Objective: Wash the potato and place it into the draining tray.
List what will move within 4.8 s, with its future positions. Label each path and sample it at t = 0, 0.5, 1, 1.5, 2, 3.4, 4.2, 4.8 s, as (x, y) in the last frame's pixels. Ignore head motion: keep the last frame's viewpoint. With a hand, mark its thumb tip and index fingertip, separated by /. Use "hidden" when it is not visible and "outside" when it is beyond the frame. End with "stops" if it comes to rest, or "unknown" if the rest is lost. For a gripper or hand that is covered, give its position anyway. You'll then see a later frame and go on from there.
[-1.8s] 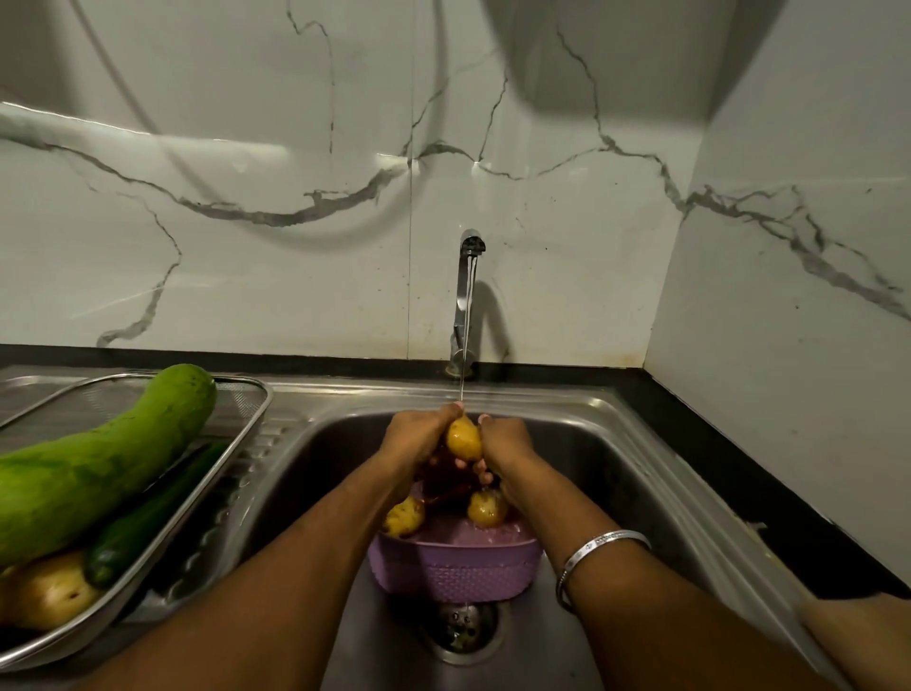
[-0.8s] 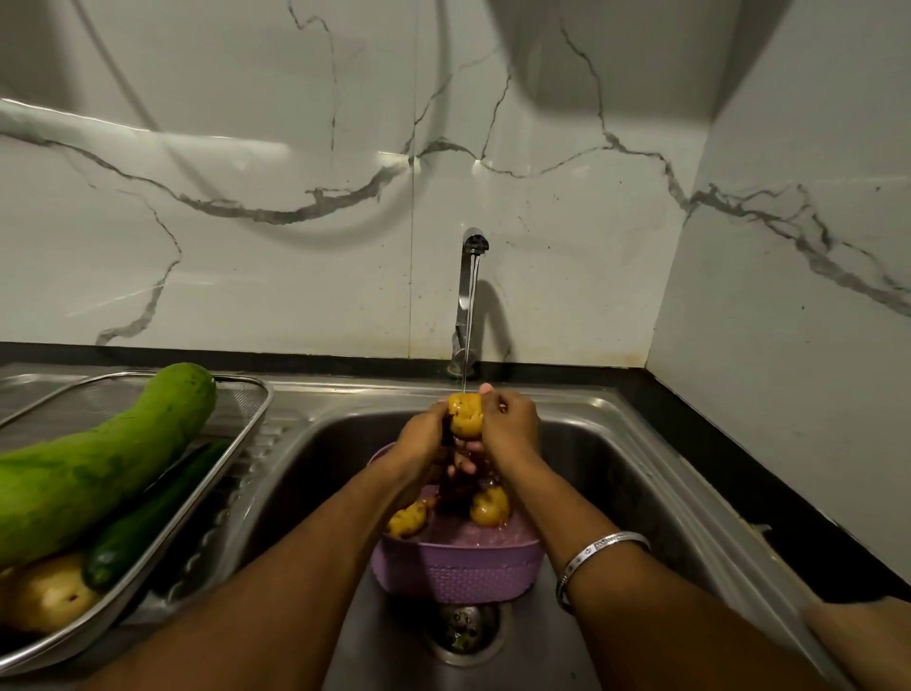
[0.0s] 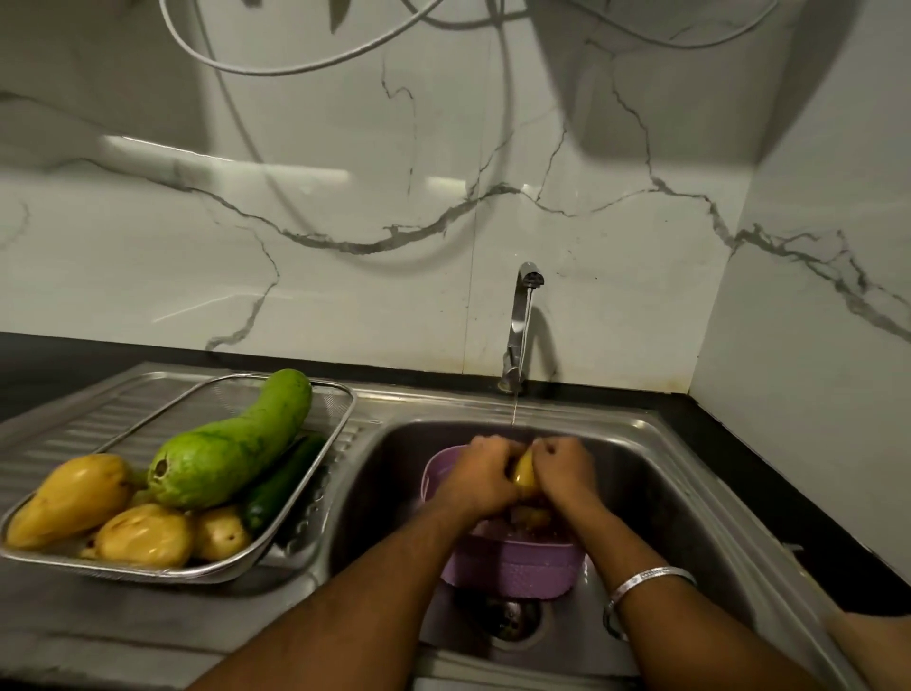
small round yellow potato: (525, 472) (529, 450) (258, 336) (217, 416) stops
knobbly yellow potato: (457, 515) (457, 515) (457, 515) (457, 515) (457, 515) (520, 436) (515, 441) (511, 440)
left hand: (537, 491)/(537, 457) (538, 474)/(529, 427) (250, 361)/(251, 317) (238, 338)/(237, 322) (509, 471)/(502, 456) (514, 411)/(548, 436) (479, 381)/(540, 424) (476, 380)/(542, 417)
right hand: (537, 442)/(533, 451) (552, 420)/(537, 438) (523, 462)/(517, 464) (522, 462)/(517, 460) (526, 469)/(522, 478) (529, 412)/(511, 422) (507, 423)/(516, 407) (505, 415)/(504, 407)

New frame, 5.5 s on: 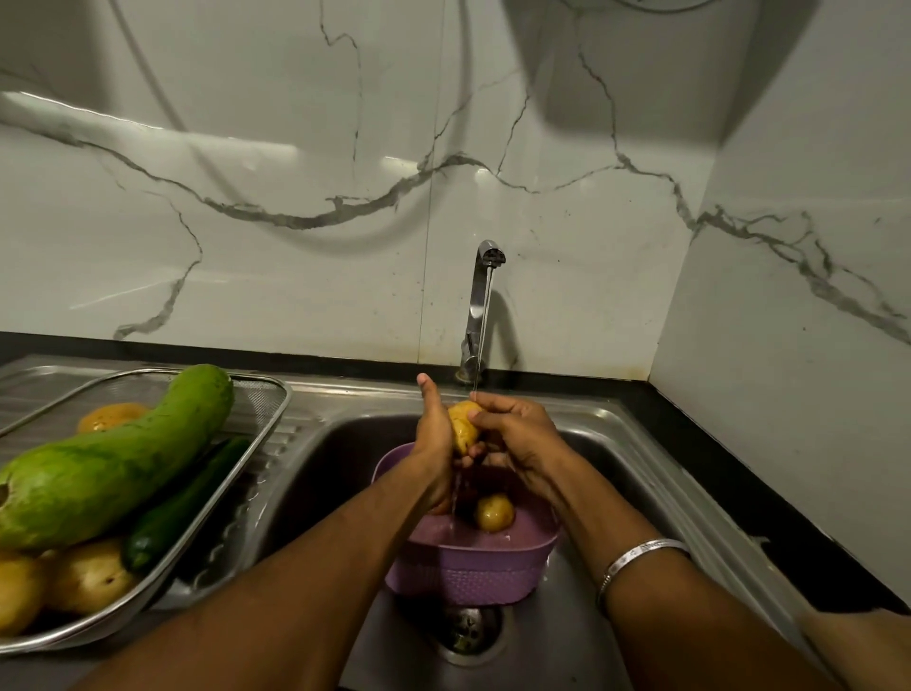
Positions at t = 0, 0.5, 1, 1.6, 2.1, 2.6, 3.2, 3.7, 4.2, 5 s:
knobbly yellow potato: (464, 426) (473, 421) (471, 423) (477, 424) (483, 423) (488, 423) (480, 426) (473, 434) (466, 430) hidden
left hand: (424, 373)/(485, 422) (452, 387)/(478, 414) (452, 398)/(483, 428) (457, 396)/(492, 429) (459, 394)/(474, 408) (482, 400)/(493, 397) (462, 405)/(475, 410) (459, 396)/(475, 422) (454, 408)/(469, 437) (461, 434)/(472, 453)
right hand: (468, 418)/(465, 398) (477, 405)/(471, 399) (479, 403)/(474, 405) (481, 399)/(483, 410) (486, 399)/(487, 409) (493, 396)/(479, 421) (487, 407)/(480, 411) (474, 397)/(467, 414) (476, 395)/(470, 428) (472, 408)/(471, 428)

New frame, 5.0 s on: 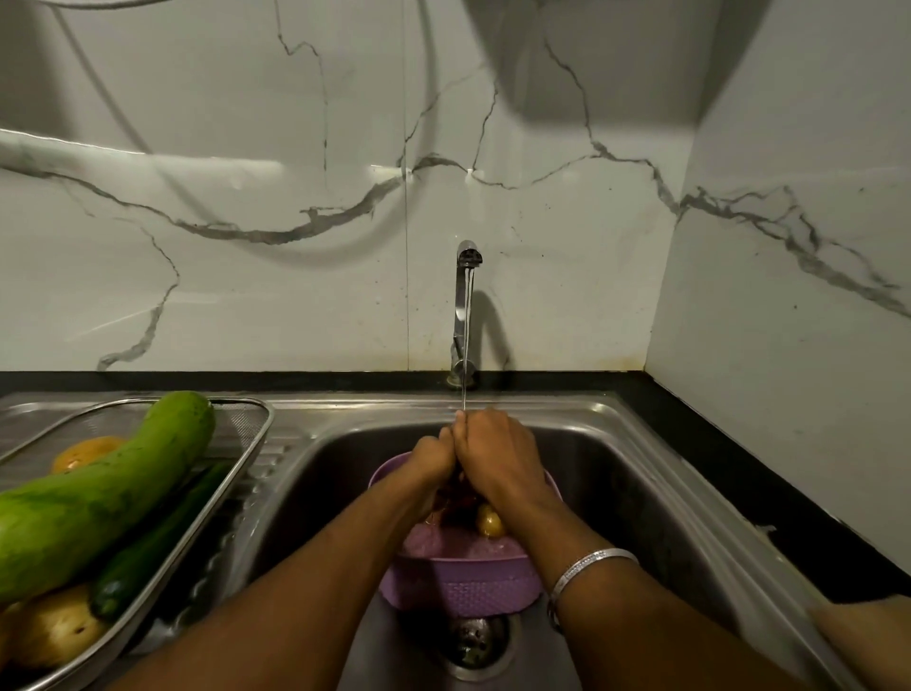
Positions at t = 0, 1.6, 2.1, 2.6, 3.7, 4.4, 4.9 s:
knobbly yellow potato: hidden hidden hidden hidden (464, 432) (461, 503) (433, 487)
left hand: (453, 441)/(465, 460) (456, 408)/(467, 428) unknown
right hand: (462, 414)/(463, 434) (449, 416)/(443, 423) (459, 418)/(452, 428) (451, 410)/(443, 434) (461, 414)/(470, 419) (464, 491)/(465, 528) (435, 571)/(434, 543)

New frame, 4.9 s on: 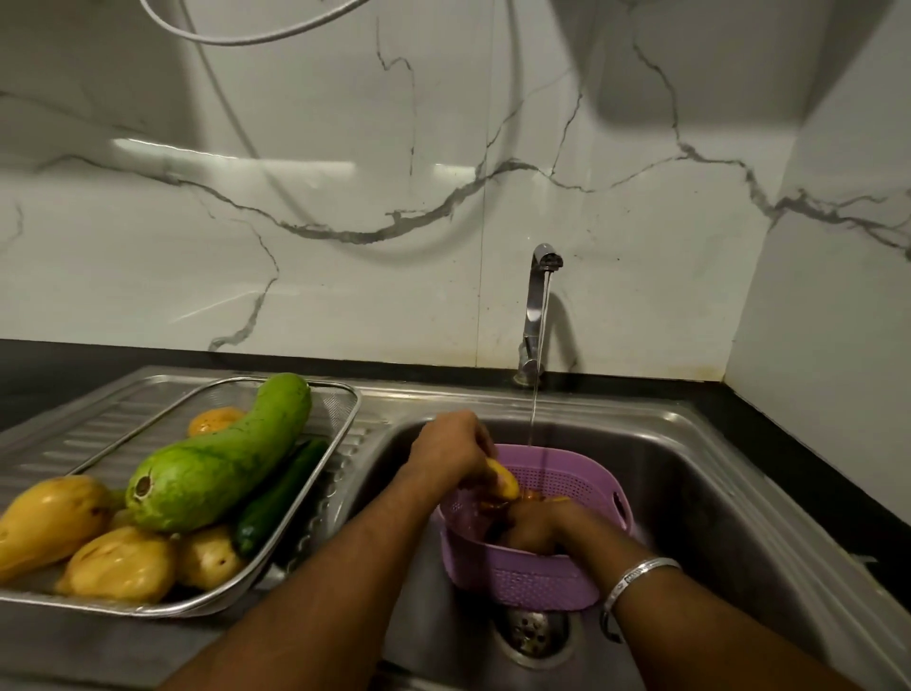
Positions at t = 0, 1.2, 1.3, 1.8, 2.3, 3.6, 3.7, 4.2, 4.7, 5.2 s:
knobbly yellow potato: (498, 480) (202, 403) stops
round yellow potato with dark spots: hidden (494, 534) (497, 523) (518, 450) (524, 449) (528, 456) (535, 447) (548, 437) (543, 447) (533, 455)
left hand: (506, 480)/(494, 460) (411, 325)/(415, 311) (459, 365)/(465, 351) (532, 483)/(519, 450) (534, 479)/(525, 441) (527, 488)/(529, 438) (533, 465)/(528, 427) (532, 423)/(531, 427) (530, 426)/(533, 436) (533, 425)/(528, 437)
right hand: (499, 559)/(496, 533) (506, 539)/(508, 544) (519, 521)/(518, 533) (534, 454)/(521, 446) (532, 446)/(530, 439) (530, 439)/(537, 443) (541, 439)/(541, 439) (555, 438)/(546, 432) (554, 445)/(546, 440) (539, 448)/(530, 432)

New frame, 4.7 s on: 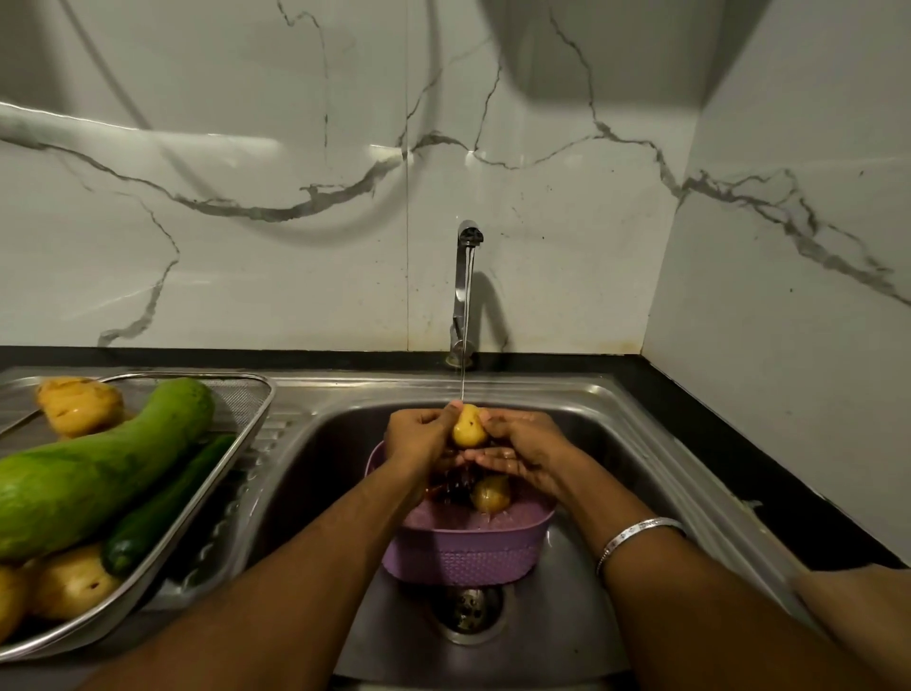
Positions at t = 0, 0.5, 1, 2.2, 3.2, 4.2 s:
left hand: (459, 406)/(463, 417) (462, 405)/(458, 418) (464, 410)/(466, 410) (455, 405)/(461, 407) (477, 428)/(477, 409) (449, 403)/(461, 433)

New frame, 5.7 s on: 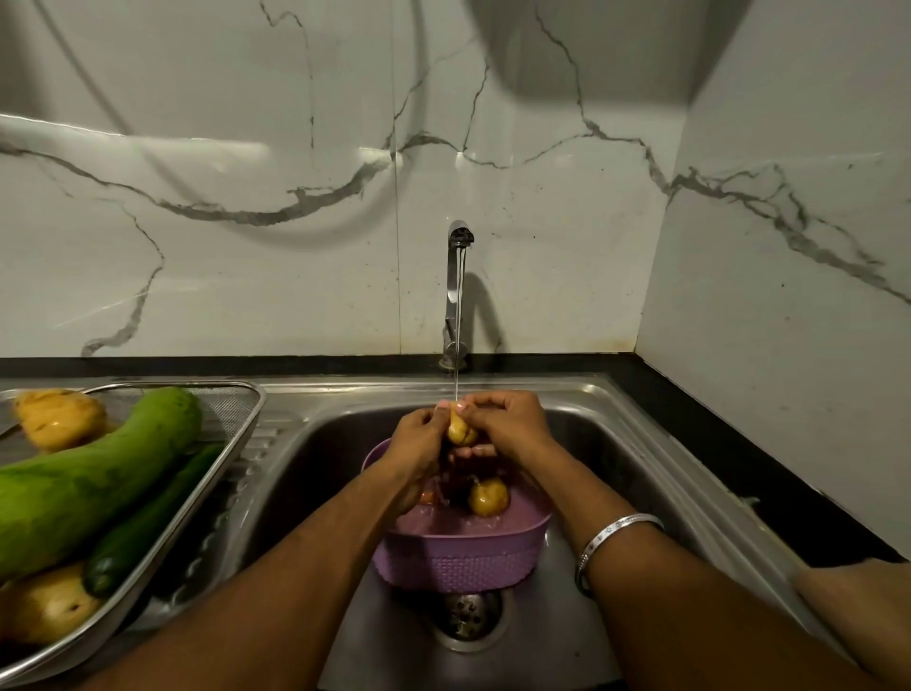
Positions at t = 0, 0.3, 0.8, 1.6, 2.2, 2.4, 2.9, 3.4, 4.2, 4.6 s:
round yellow potato with dark spots: (458, 426) (467, 416) (454, 411) (461, 416) (466, 407) (453, 410) (427, 406) (333, 394) (113, 367) outside
left hand: (444, 405)/(463, 416) (464, 412)/(472, 404) (430, 396)/(456, 406) (475, 408)/(459, 420) (471, 412)/(465, 380) (457, 400)/(459, 416) (404, 392)/(432, 414) (420, 452)/(415, 471) (99, 361)/(129, 338) outside
right hand: (455, 409)/(459, 404) (475, 405)/(473, 401) (454, 412)/(459, 389) (478, 398)/(470, 401) (483, 392)/(466, 433) (476, 383)/(464, 423) (438, 383)/(426, 393) (436, 453)/(439, 494) (431, 439)/(427, 438) (432, 456)/(426, 453)

